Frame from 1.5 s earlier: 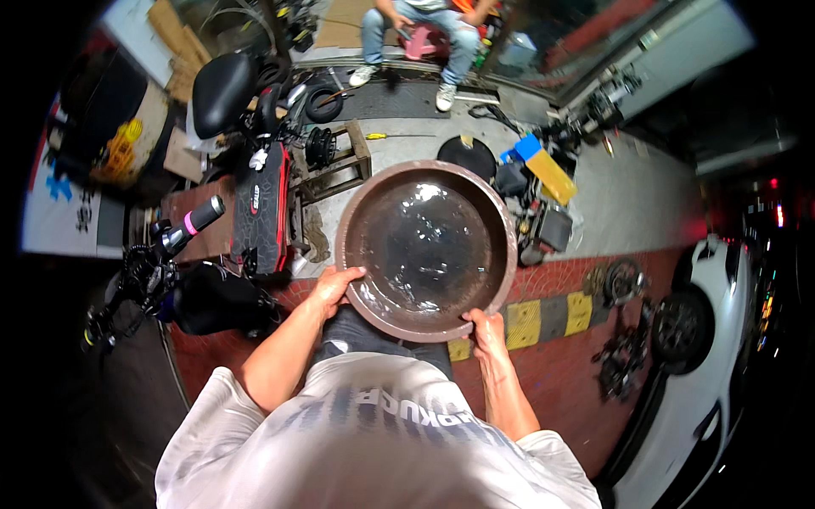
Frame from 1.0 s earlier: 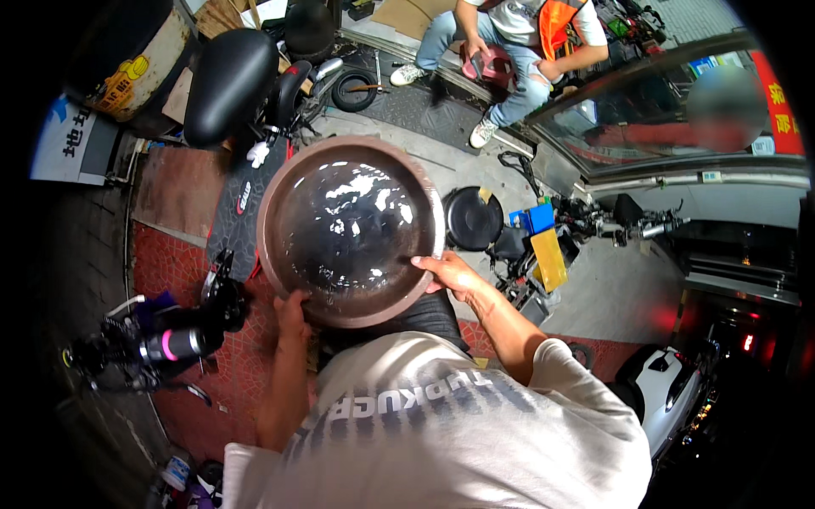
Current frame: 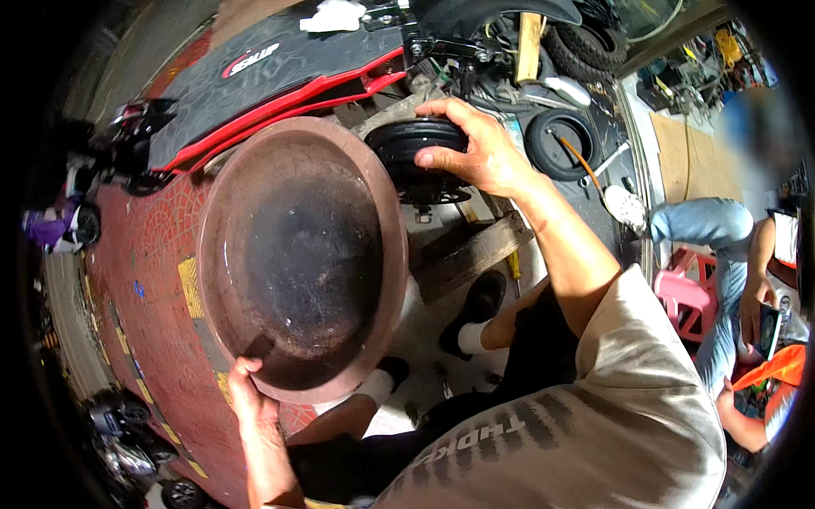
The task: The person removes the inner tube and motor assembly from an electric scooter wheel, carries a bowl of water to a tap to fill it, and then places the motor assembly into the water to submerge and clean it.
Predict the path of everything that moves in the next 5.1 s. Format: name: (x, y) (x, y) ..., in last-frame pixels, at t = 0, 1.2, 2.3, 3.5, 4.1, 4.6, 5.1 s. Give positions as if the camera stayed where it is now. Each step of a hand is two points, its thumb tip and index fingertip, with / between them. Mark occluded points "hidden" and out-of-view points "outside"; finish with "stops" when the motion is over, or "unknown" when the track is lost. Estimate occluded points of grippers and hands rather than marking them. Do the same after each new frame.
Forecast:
brown plastic basin: (303, 258) (253, 260) (292, 244) (378, 227) (427, 198) (419, 199) (431, 210)
black hub motor with brake disc: (420, 159) (427, 145) (479, 31) (445, 61) (399, 152) (401, 160) (401, 160)
left hand: (252, 360)/(257, 337) (255, 342)/(257, 335) (278, 347)/(277, 337) (313, 313)/(314, 312) (357, 276)/(356, 274) (353, 261)/(320, 246) (380, 225)/(323, 189)
right hand: (419, 165)/(425, 113) (423, 123)/(446, 89) (531, 12)/(492, 3) (500, 16)/(483, 22) (384, 138)/(431, 92) (481, 155)/(479, 157) (389, 90)/(379, 118)

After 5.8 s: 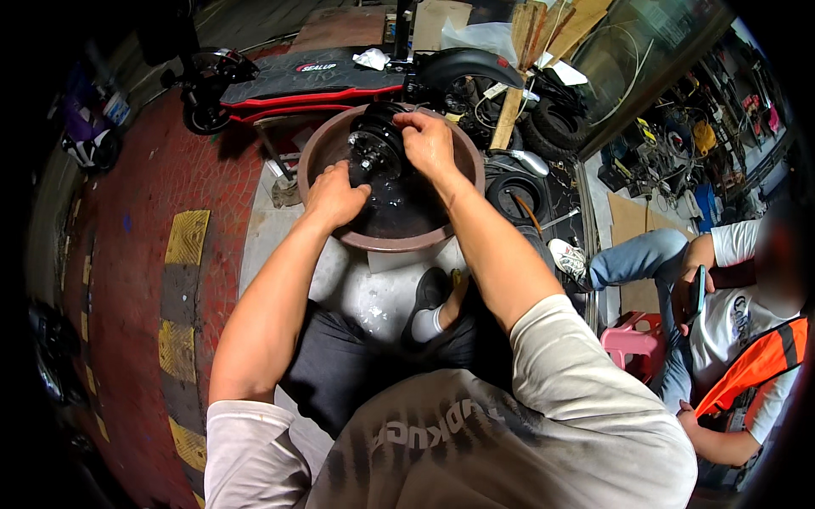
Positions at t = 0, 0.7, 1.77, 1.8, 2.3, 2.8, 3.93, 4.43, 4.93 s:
black hub motor with brake disc: (379, 143) (389, 137) (385, 144) (384, 144) (392, 140) (385, 139) (391, 143) (389, 139) (396, 140)
left hand: (365, 188)/(342, 161) (398, 149)/(343, 135) (359, 123)/(378, 152) (360, 123)/(378, 152) (392, 140)/(360, 142) (391, 146)/(343, 141) (397, 143)/(358, 146) (362, 122)/(380, 149) (392, 137)/(368, 151)
right hand: (410, 127)/(401, 118) (428, 146)/(420, 135) (389, 103)/(384, 112) (386, 102)/(382, 110) (426, 167)/(428, 171) (404, 111)/(396, 121) (392, 84)/(387, 96) (420, 179)/(421, 190) (393, 85)/(390, 97)

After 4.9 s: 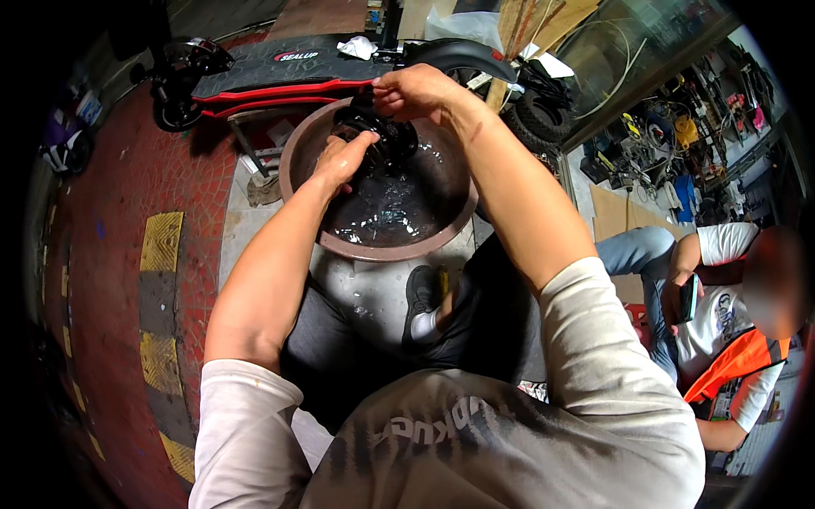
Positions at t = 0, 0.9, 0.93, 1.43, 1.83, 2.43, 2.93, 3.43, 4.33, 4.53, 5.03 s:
left hand: (374, 135)/(347, 150) (364, 140)/(340, 160) (366, 139)/(342, 159) (357, 134)/(335, 150) (333, 122)/(355, 152) (357, 127)/(360, 154) stops
right hand: (376, 80)/(373, 93) (360, 88)/(355, 103) (359, 89)/(355, 103) (409, 153)/(395, 141) (409, 167)/(409, 172) (365, 105)/(365, 104) (411, 139)/(406, 129) (405, 179)/(404, 183) (410, 158)/(404, 158) (414, 169)/(420, 170) (365, 91)/(359, 106)

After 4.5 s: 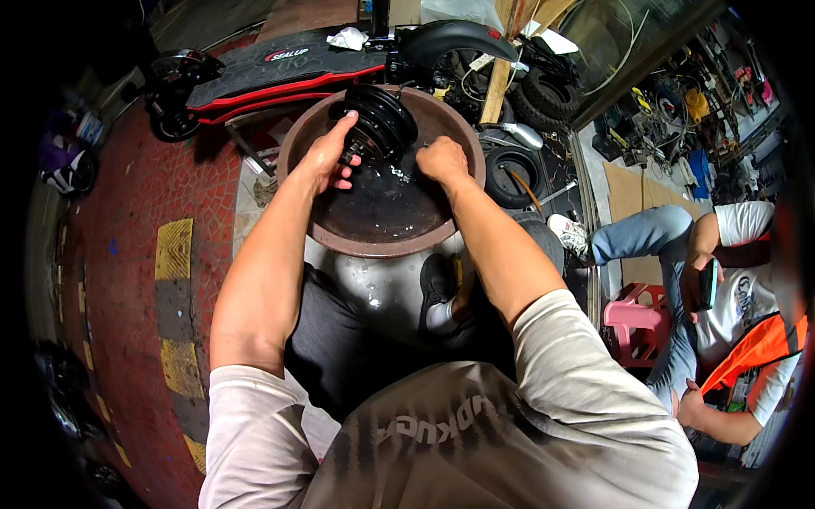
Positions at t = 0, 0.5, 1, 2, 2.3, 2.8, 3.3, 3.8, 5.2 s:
left hand: (355, 113)/(362, 145) (355, 113)/(363, 145) (355, 117)/(364, 147) (379, 136)/(322, 127) (342, 115)/(363, 142) (340, 111)/(361, 142) (353, 157)/(344, 159) (345, 195)/(325, 196) (354, 189)/(343, 185)
right hand: (421, 155)/(428, 155) (360, 80)/(355, 95) (336, 104)/(350, 96) (393, 96)/(387, 112) (393, 87)/(389, 100) (397, 170)/(399, 180) (366, 85)/(372, 96) (407, 120)/(409, 123) (390, 188)/(408, 194)

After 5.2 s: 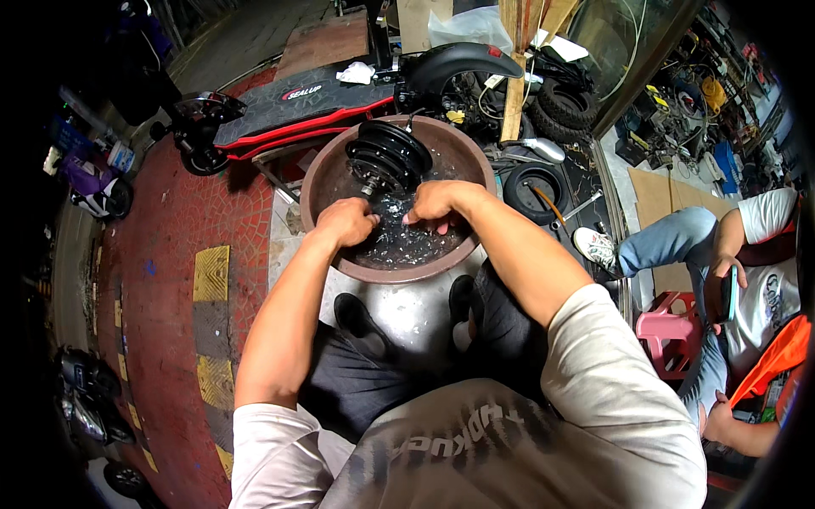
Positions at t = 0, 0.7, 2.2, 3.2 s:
brown plastic basin: (397, 200) (394, 201) (320, 231) (264, 240)
black hub motor with brake disc: (387, 158) (375, 154) (429, 131) (398, 177)
left hand: (374, 218)/(364, 214) (316, 221)/(311, 222) (280, 292)/(282, 293) (254, 302)/(266, 297)
right hand: (408, 216)/(426, 220) (363, 158)/(395, 127) (428, 108)/(452, 92) (398, 181)/(402, 140)

